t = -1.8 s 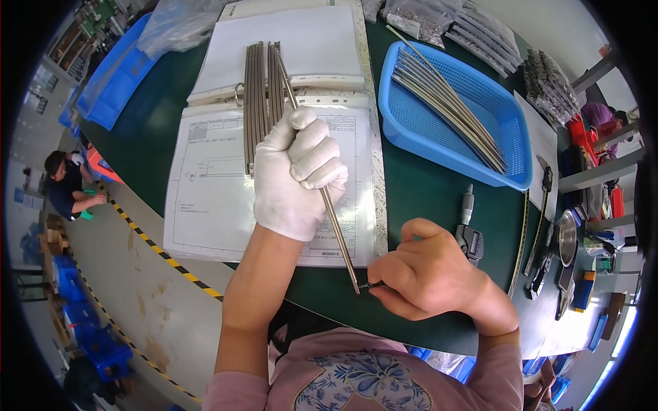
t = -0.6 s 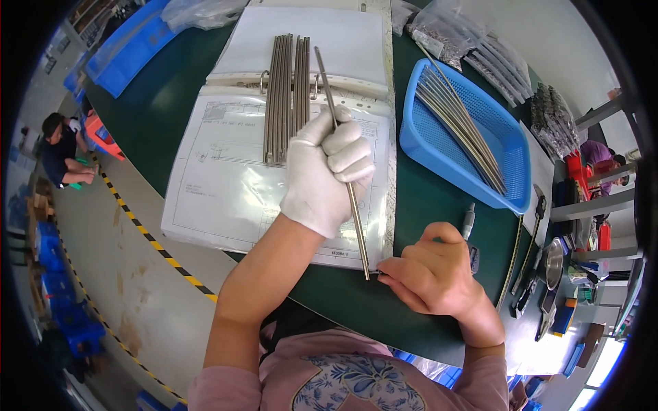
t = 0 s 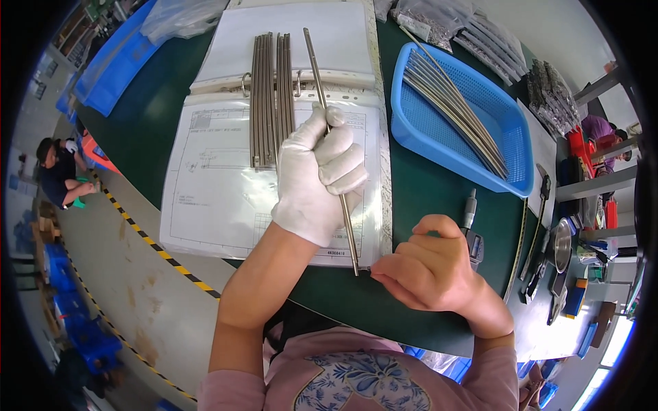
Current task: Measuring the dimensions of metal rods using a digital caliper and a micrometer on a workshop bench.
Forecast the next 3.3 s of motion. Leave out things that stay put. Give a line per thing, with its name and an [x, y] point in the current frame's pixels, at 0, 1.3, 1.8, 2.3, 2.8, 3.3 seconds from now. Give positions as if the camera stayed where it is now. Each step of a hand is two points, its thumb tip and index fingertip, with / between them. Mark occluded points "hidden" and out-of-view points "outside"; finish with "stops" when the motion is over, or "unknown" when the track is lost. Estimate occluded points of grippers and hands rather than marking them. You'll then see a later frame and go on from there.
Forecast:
single steel rod: [336, 156] [339, 157] [340, 141] [290, 150] [266, 137] [236, 91]
left hand: [328, 111]/[333, 119] [333, 121]/[344, 125] [332, 116]/[351, 128] [276, 106]/[298, 117] [258, 95]/[294, 93] [247, 74]/[241, 56]
right hand: [385, 268]/[386, 266] [377, 270]/[383, 266] [367, 271]/[371, 268] [351, 256]/[363, 251] [403, 287]/[409, 283] [498, 348]/[514, 342]

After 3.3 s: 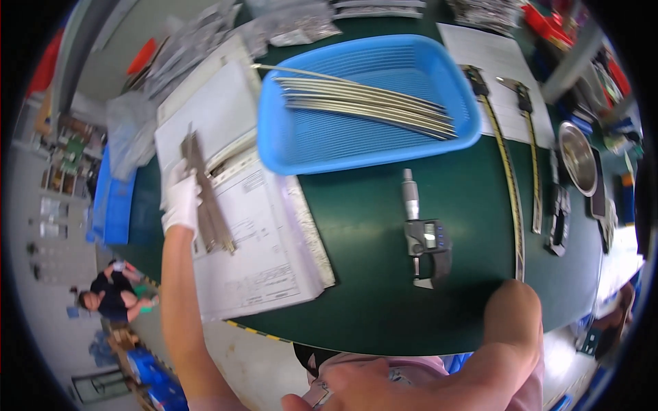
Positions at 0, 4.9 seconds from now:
bundle of steel rods: [209, 200] [226, 185]
left hand: [192, 175]/[183, 162] [221, 144]/[216, 155]

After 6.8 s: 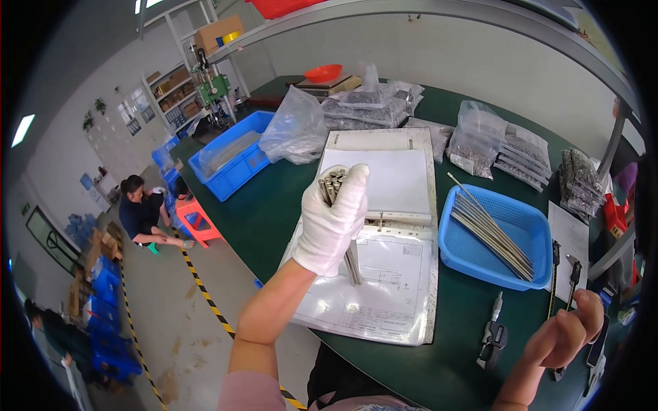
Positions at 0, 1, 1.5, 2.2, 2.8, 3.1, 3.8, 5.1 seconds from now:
bundle of steel rods: [340, 218] [463, 240] [486, 240] [471, 235] [485, 204] [484, 184] [477, 184] [493, 151]
left hand: [365, 168]/[355, 197] [450, 232]/[436, 219] [471, 226]/[490, 212] [460, 221]/[466, 216] [479, 178]/[481, 177] [490, 174]/[488, 171] [482, 174]/[479, 172] [510, 154]/[510, 148]
right hand: [559, 325]/[567, 310] [623, 269]/[627, 254] [626, 265]/[629, 250] [619, 249]/[619, 238] [613, 242]/[611, 232] [610, 239]/[607, 231] [606, 235]/[601, 227] [575, 230]/[572, 229]

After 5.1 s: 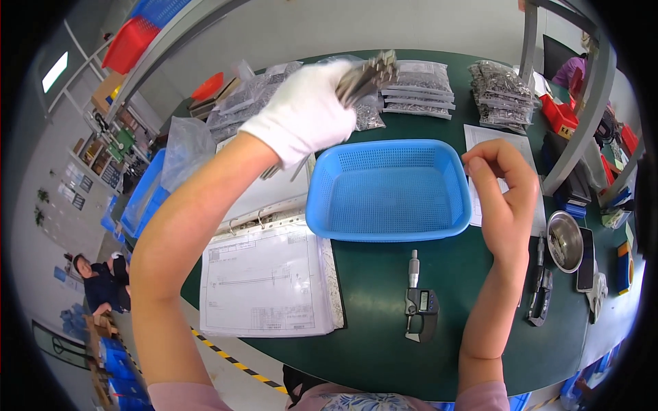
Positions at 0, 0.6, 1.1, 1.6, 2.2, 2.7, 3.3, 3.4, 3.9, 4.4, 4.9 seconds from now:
bundle of steel rods: [324, 111] [356, 156] [379, 149] [379, 151] [365, 164] [382, 212] [391, 229] [390, 228] [389, 231] [364, 156] [344, 154]
left hand: [348, 104]/[348, 97] [364, 124]/[352, 119] [402, 107]/[386, 106] [396, 130]/[387, 128] [391, 162]/[380, 166] [406, 214]/[397, 202] [413, 231]/[404, 211] [411, 231]/[402, 213] [409, 233]/[401, 213] [381, 143]/[373, 149] [376, 155]/[365, 159]
right hand: [475, 162]/[471, 162] [379, 222]/[412, 181] [375, 229]/[404, 187] [379, 220]/[408, 178] [412, 193]/[439, 143] [375, 255]/[396, 174] [373, 265]/[397, 185] [372, 265]/[396, 184] [368, 268]/[396, 184] [404, 233]/[428, 166] [439, 208]/[460, 158]

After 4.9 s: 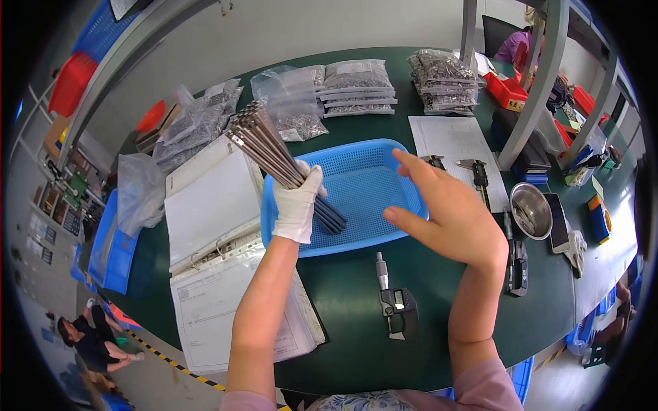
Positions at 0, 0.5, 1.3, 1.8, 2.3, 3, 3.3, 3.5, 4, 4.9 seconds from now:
bundle of steel rods: [288, 173] [323, 184] [350, 197] [355, 205] [368, 215] stops
left hand: [320, 168]/[310, 174] [324, 183]/[317, 184] [347, 212]/[344, 193] [341, 223]/[344, 200] [363, 225]/[344, 201] [351, 297]/[348, 261] [360, 308]/[351, 298] [376, 314]/[358, 286] [384, 324]/[368, 290] [365, 340]/[360, 311]
right hand: [391, 212]/[405, 157] [420, 183]/[439, 148] [433, 174]/[449, 146] [428, 172]/[444, 142] [426, 137]/[397, 136] [443, 148]/[436, 142] [415, 258]/[432, 274] [420, 279]/[426, 270] [421, 282]/[431, 274] [433, 273]/[439, 267]

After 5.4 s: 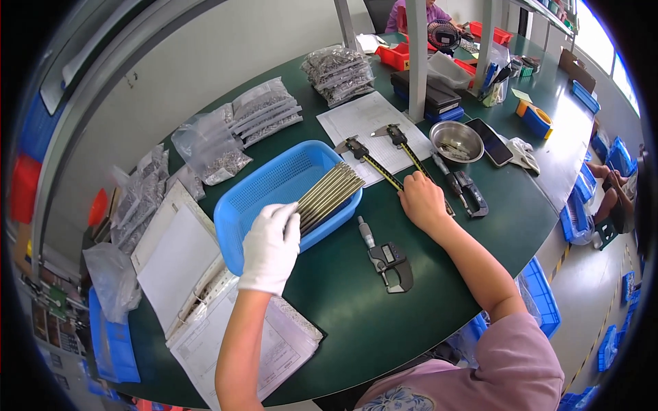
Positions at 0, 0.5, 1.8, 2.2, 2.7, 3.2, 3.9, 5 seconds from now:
long digital caliper: [391, 179] [422, 149] [259, 376] [251, 371] [237, 386] [224, 399] [241, 342] [257, 351]
single steel rod: hidden hidden [268, 385] [290, 382] [279, 400] [262, 408] [249, 400] [255, 393]
left hand: [295, 216]/[293, 206] [306, 184]/[307, 183] outside/[255, 399] outside/[289, 387] outside outside outside/[210, 403] [221, 403]/[212, 393]
right hand: [400, 195]/[410, 190] [424, 167]/[432, 155] [311, 342]/[302, 328] [292, 391]/[289, 360] [299, 380]/[264, 358] [346, 331]/[339, 296] [349, 321]/[338, 300] [342, 320]/[324, 297]

